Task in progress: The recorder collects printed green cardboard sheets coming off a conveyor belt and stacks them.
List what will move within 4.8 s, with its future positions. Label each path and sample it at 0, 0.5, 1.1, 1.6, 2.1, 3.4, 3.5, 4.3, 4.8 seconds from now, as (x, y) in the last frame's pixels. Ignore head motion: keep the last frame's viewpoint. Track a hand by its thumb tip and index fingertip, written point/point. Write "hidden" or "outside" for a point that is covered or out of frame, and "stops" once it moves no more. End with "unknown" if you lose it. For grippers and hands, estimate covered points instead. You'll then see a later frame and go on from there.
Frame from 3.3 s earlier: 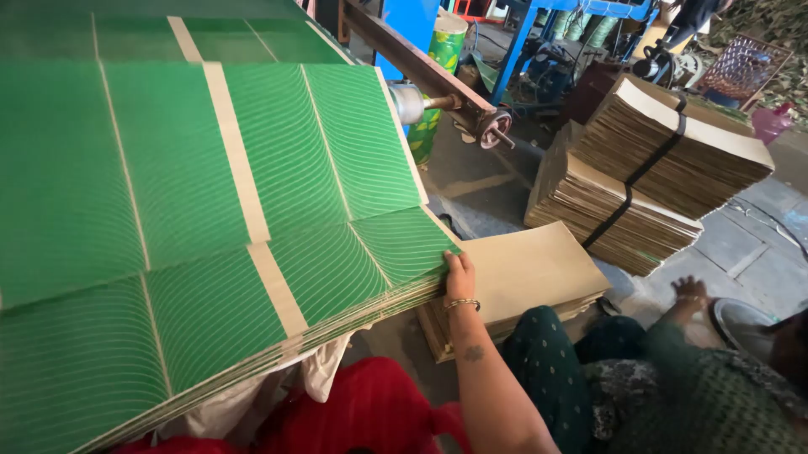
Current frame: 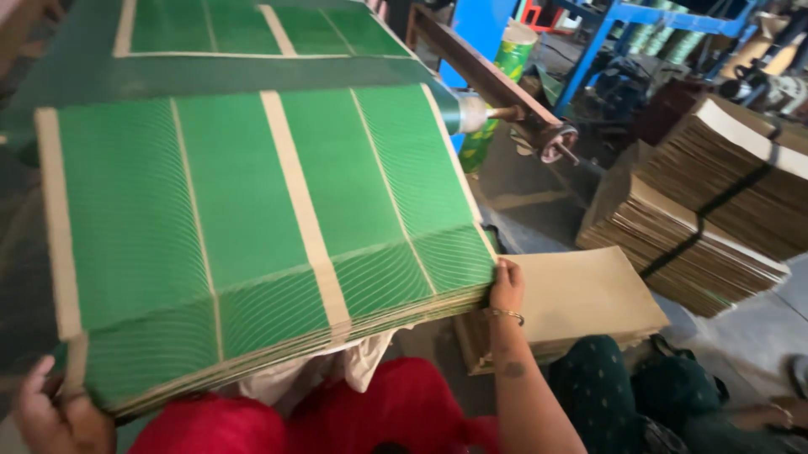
thick stack of green printed cardboard sheets: (284, 309) (305, 262) (329, 282) (331, 261) (325, 271) (336, 306) (339, 319) (344, 308) (322, 259)
left hand: (84, 386)/(44, 363) (95, 391)/(62, 369) (104, 381)/(119, 362) (112, 379)/(77, 349) (128, 378)/(113, 346) (111, 382)/(55, 351) (99, 387)/(33, 357) (126, 378)/(82, 346) (118, 380)/(99, 349)
right hand: (504, 262)/(498, 260) (506, 268)/(506, 262) (519, 267)/(509, 273) (547, 267)/(541, 264) (521, 272)/(522, 265) (540, 260)/(534, 267) (540, 259)/(535, 262) (544, 265)/(533, 262) (526, 263)/(524, 260)

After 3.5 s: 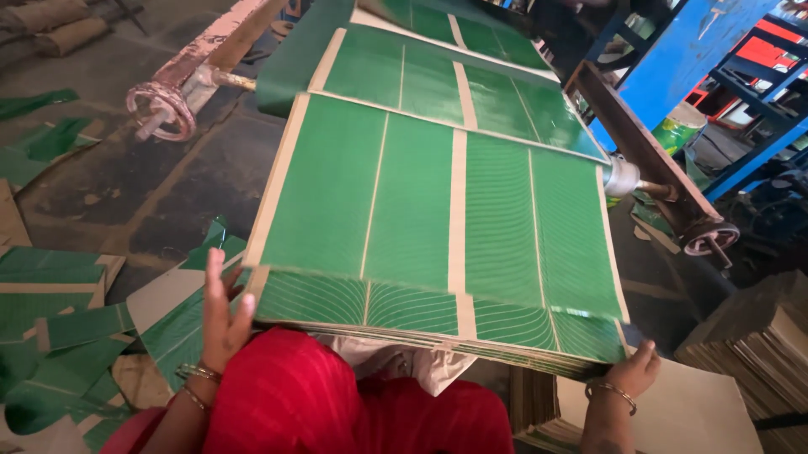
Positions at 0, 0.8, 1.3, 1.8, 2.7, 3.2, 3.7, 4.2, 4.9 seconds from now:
thick stack of green printed cardboard sheets: (436, 318) (442, 309) (440, 257) (445, 292) (410, 283) (417, 252) (432, 263) (436, 277) (429, 248)
left hand: (249, 294)/(216, 250) (266, 294)/(247, 255) (261, 293)/(257, 263) (266, 293)/(258, 259) (228, 283)/(236, 266) (235, 284)/(230, 259) (277, 302)/(251, 255) (265, 304)/(234, 257) (258, 290)/(225, 247)
right hand: (652, 342)/(642, 343) (652, 350)/(638, 342) (632, 340)/(630, 336) (635, 338)/(630, 335) (626, 335)/(618, 331) (633, 340)/(631, 332) (625, 336)/(618, 333) (661, 347)/(647, 338) (637, 338)/(626, 331)

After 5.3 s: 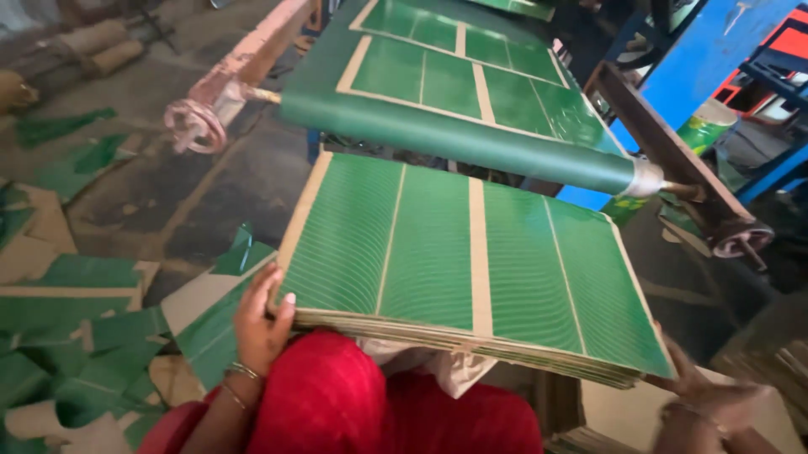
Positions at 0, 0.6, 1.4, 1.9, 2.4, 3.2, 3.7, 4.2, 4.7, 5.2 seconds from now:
thick stack of green printed cardboard sheets: (461, 265) (455, 284) outside outside outside outside hidden hidden hidden hidden
thin stack of green printed cardboard sheets: hidden hidden (473, 239) (481, 290) (436, 271) (447, 274) (433, 299) (434, 267) (429, 305) (440, 264)
left hand: (289, 297)/(277, 270) (289, 294)/(275, 268) (282, 250)/(286, 230) (248, 255)/(248, 234) (266, 288)/(271, 279) (282, 292)/(270, 277) (258, 292)/(261, 283) (260, 294)/(259, 275) (240, 292)/(247, 283) (260, 292)/(260, 282)
right hand: (694, 364)/(667, 329) (523, 356)/(530, 316) (566, 311)/(552, 281) (552, 316)/(535, 281) (488, 368)/(498, 318) (515, 354)/(530, 314) (632, 358)/(622, 360) (624, 343)/(621, 337) (637, 346)/(618, 343) (620, 340)/(627, 337)

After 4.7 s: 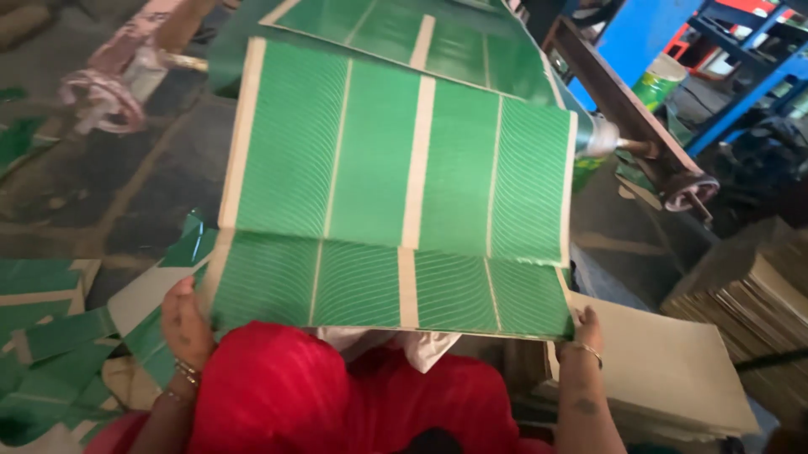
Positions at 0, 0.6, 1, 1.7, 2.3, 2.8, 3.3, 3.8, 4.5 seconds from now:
thin stack of green printed cardboard sheets: (391, 288) (400, 245) (407, 281) (401, 250) (402, 248) (400, 253) (419, 247) (405, 247) (409, 249)
left hand: (184, 294)/(192, 282) (209, 290)/(209, 280) (219, 292)/(213, 277) (206, 294)/(211, 290) (189, 295)/(198, 277) (210, 293)/(210, 279) (203, 291)/(194, 270) (228, 293)/(222, 270) (224, 294)/(223, 270)
right hand: (594, 308)/(578, 306) (579, 303)/(585, 300) (584, 305)/(575, 303) (595, 303)/(585, 299) (594, 302)/(579, 297) (584, 304)/(584, 298) (616, 310)/(598, 300) (595, 307)/(596, 303) (616, 319)/(608, 311)

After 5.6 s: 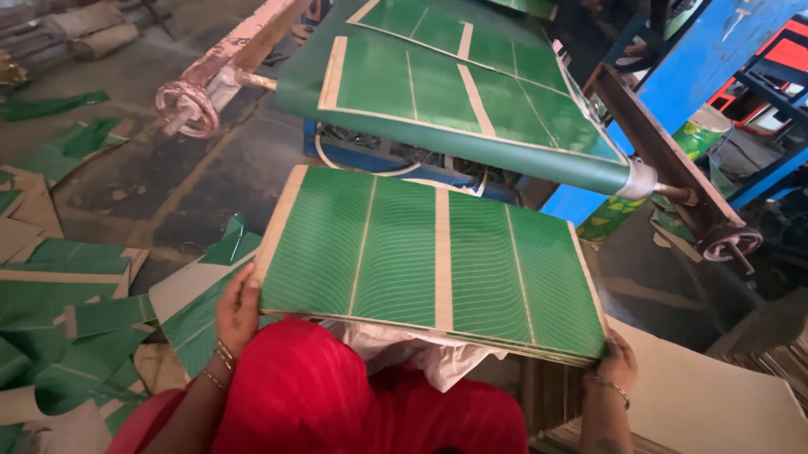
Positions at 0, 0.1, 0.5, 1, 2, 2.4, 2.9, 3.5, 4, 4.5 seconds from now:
thin stack of green printed cardboard sheets: (429, 259) (432, 259) (430, 279) (439, 259) (441, 260) (438, 259) (441, 276) (436, 268) (437, 257) (440, 248)
left hand: (251, 284)/(250, 267) (257, 284)/(255, 266) (254, 283)/(251, 265) (260, 284)/(255, 264) (262, 284)/(259, 262) (257, 281)/(256, 267) (255, 281)/(253, 263) (257, 278)/(247, 254) (268, 266)/(257, 249) (260, 273)/(223, 223)
right hand: (610, 337)/(610, 330) (613, 341)/(612, 332) (615, 345)/(613, 335) (650, 348)/(635, 337) (622, 342)/(620, 332) (617, 342)/(614, 332) (640, 346)/(624, 336) (615, 341)/(620, 332) (624, 339)/(618, 337) (611, 333)/(608, 328)

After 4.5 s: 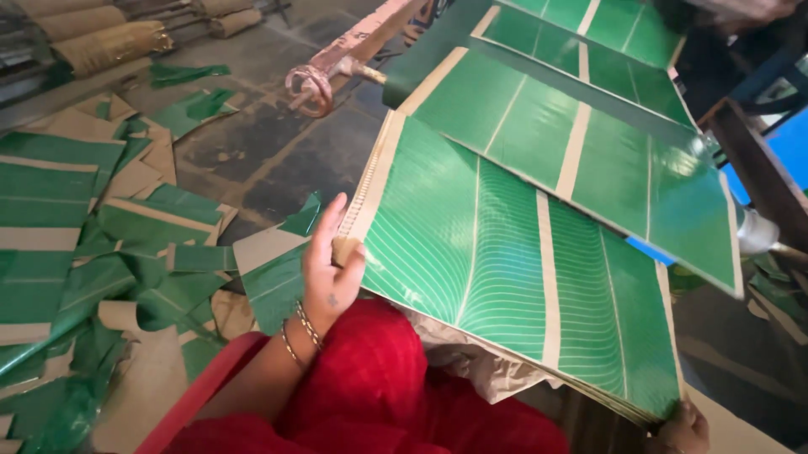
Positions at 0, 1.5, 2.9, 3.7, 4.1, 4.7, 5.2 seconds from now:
thin stack of green printed cardboard sheets: (518, 265) (499, 289) (506, 273) (504, 270) (491, 293) (502, 275) (498, 313)
left hand: (357, 247)/(339, 195) (319, 252)/(315, 252) (339, 251)/(338, 234) (338, 254)/(337, 236) (335, 249)/(331, 236) (330, 258)/(334, 238) (335, 258)/(327, 234)
right hand: (687, 402)/(683, 396) (538, 402)/(554, 335) (700, 410)/(702, 418) (698, 417)/(697, 411) (693, 413)/(671, 420) (693, 419)/(694, 414) (708, 409)/(699, 410)

